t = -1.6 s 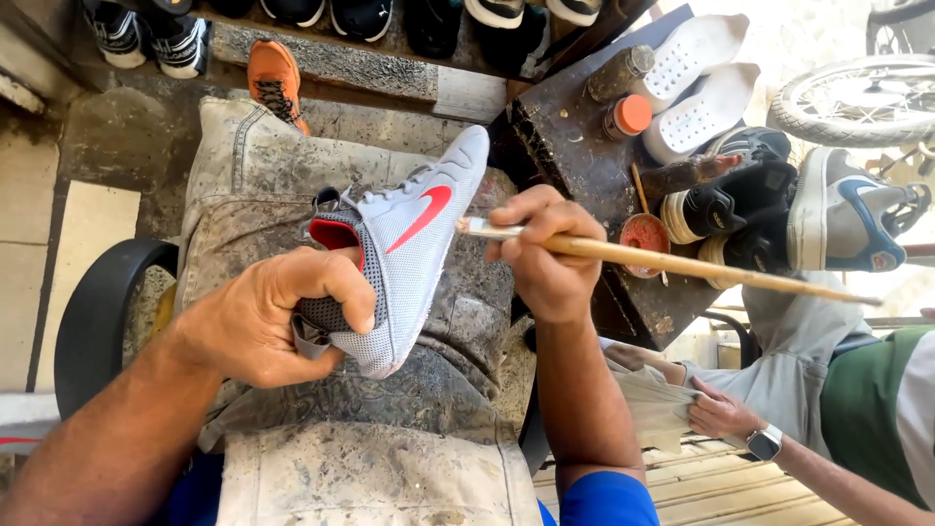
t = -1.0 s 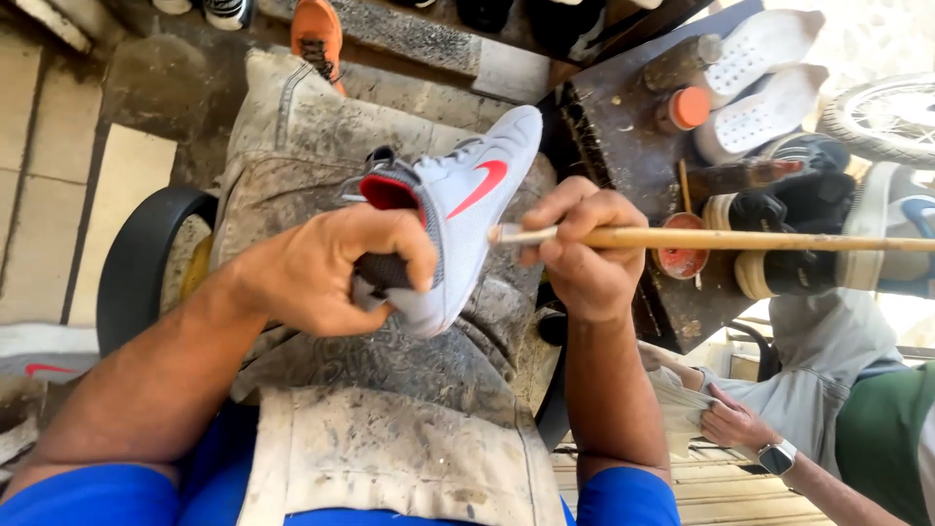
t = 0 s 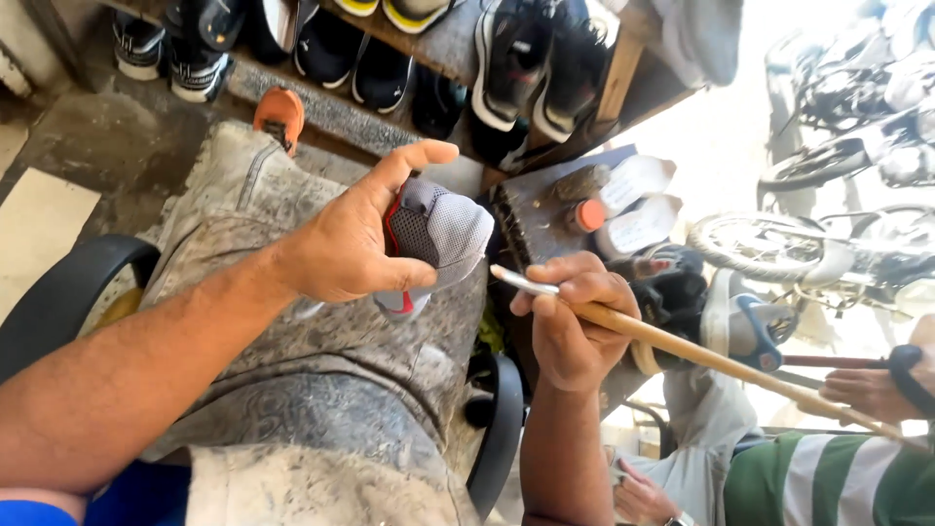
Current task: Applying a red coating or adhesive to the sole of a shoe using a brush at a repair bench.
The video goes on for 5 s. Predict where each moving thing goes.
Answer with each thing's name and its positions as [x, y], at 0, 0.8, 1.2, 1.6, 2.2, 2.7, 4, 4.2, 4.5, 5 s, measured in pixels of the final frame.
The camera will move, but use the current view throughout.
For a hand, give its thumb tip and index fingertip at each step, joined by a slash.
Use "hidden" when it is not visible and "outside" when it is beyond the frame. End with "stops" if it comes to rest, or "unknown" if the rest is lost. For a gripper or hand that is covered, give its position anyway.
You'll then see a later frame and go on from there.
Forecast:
grey sneaker upper with red swoosh: [435, 245] [456, 263] [459, 252] [445, 254] [443, 246] [443, 243] [433, 295] [439, 293] [438, 302] [426, 317]
long wooden-handled brush: [701, 355] [738, 354] [724, 340] [680, 336] [675, 282] [770, 433] [703, 400] [747, 434] [711, 411] [629, 334]
left hand: [432, 279]/[455, 160] [467, 250]/[492, 183] [453, 264]/[473, 196] [426, 262]/[414, 190] [416, 272]/[423, 227] [426, 268]/[466, 151] [461, 258]/[461, 223] [465, 262]/[467, 224] [465, 270]/[477, 231] [452, 291]/[479, 245]
right hand: [541, 298]/[558, 296] [540, 282]/[558, 287] [566, 265]/[588, 265] [516, 270]/[541, 282] [536, 262]/[549, 269] [626, 324]/[635, 329] [634, 340]/[638, 358] [716, 359]/[700, 358] [651, 360]/[662, 359] [521, 310]/[539, 308]

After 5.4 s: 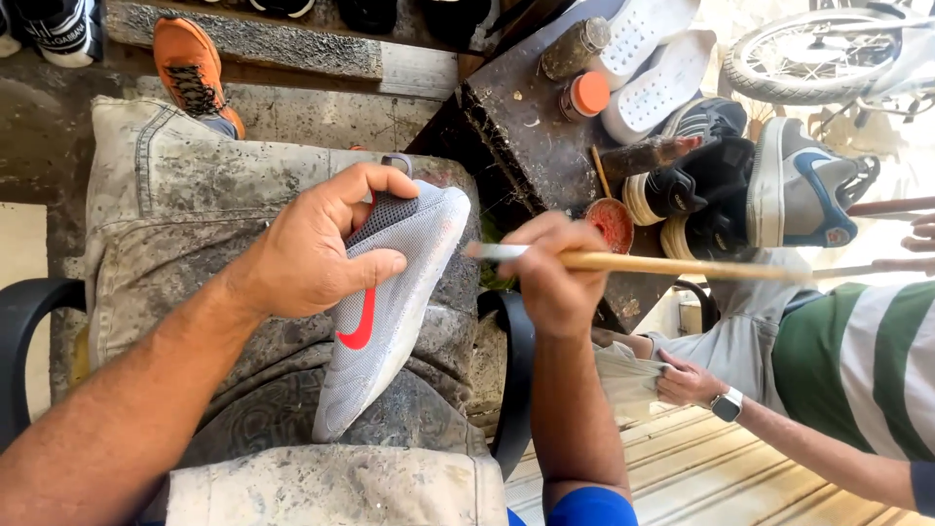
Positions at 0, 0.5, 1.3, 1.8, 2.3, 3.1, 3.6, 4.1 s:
grey sneaker upper with red swoosh: [387, 300] [390, 309] [377, 299] [367, 297] [373, 303] [380, 316] [377, 307] [366, 309]
long wooden-handled brush: [640, 263] [681, 238] [575, 272] [597, 317] [625, 318] [691, 248] [625, 325] [632, 342]
left hand: [402, 262]/[419, 187] [413, 271]/[433, 199] [373, 262]/[406, 191] [358, 254]/[392, 191] [373, 261]/[407, 193] [380, 278]/[422, 205] [373, 265]/[412, 193] [361, 270]/[402, 196]
right hand: [517, 263]/[537, 260] [528, 231]/[544, 226] [446, 278]/[464, 274] [435, 286]/[445, 289] [448, 283]/[466, 288] [485, 243]/[515, 242] [431, 316]/[448, 325] [440, 304]/[449, 314]

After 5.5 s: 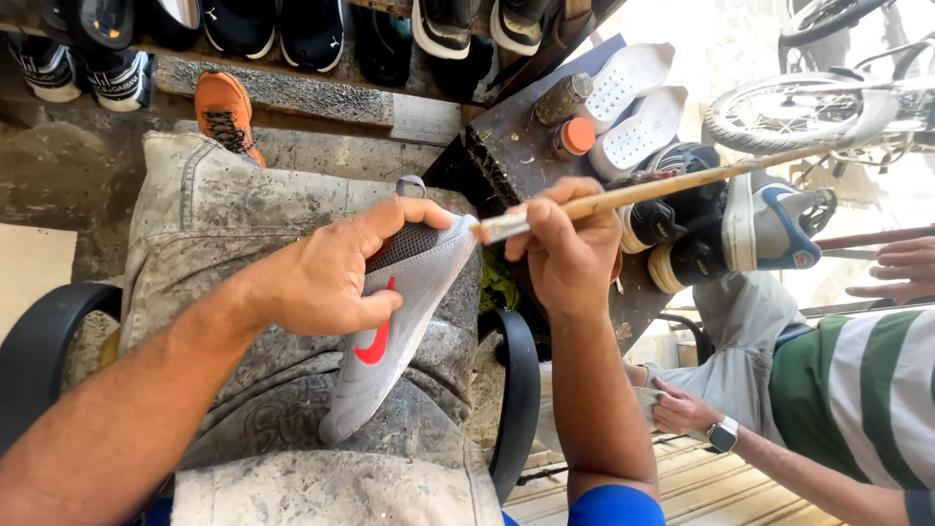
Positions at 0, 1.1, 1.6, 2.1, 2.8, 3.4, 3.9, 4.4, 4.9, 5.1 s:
grey sneaker upper with red swoosh: [397, 314] [363, 299] [357, 288] [352, 278] [330, 275] [327, 274] [336, 275] [356, 277] [379, 281] [374, 282]
long wooden-handled brush: [668, 184] [725, 302] [696, 259] [714, 292] [708, 292] [744, 285] [723, 276] [758, 337] [636, 296] [569, 260]
left hand: [393, 295]/[447, 218] [357, 299]/[361, 222] unknown
right hand: [537, 205]/[551, 201] [623, 270]/[627, 267] [621, 244]/[624, 254] [646, 254]/[643, 264] [617, 248]/[623, 248] [644, 250]/[651, 257] [638, 245]/[643, 254] [709, 259]/[706, 274] [532, 306]/[544, 286] [454, 289]/[471, 276]

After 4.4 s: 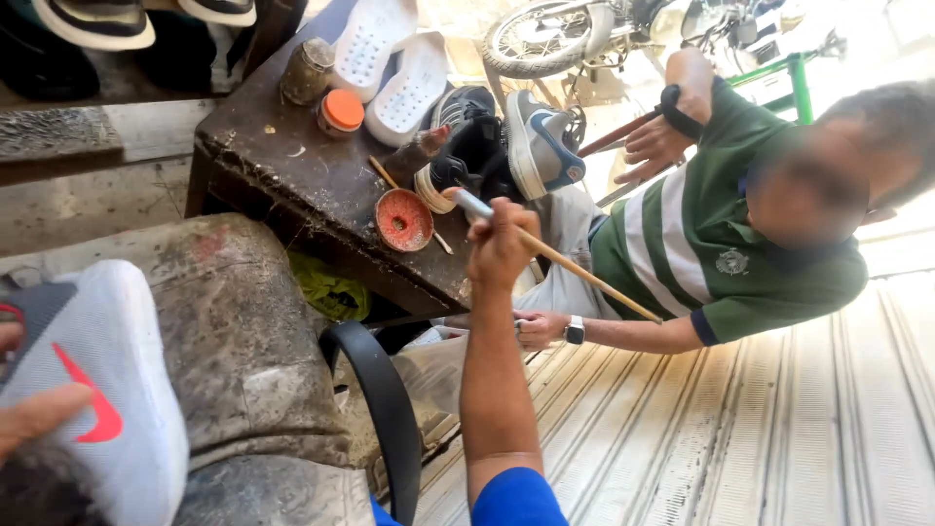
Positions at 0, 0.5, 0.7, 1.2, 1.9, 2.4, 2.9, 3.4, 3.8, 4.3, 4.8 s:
grey sneaker upper with red swoosh: [90, 383] [120, 377] [112, 382] [102, 382] [101, 385] [102, 382] [96, 378] [104, 377] [108, 380] [116, 380] [118, 392]
long wooden-handled brush: [555, 257] [424, 280] [344, 269] [328, 271] [350, 322] [340, 325] [353, 378] [375, 391] [385, 378] [404, 288] [356, 301]
right hand: [498, 202]/[501, 216] [329, 328]/[334, 302] [225, 350]/[243, 324] [178, 378]/[206, 352] [183, 401]/[201, 390] [189, 402]/[196, 401] [190, 483]/[194, 484] [179, 442]/[186, 453] [173, 406]/[179, 415] [188, 315]/[220, 318] [178, 386]/[205, 374]

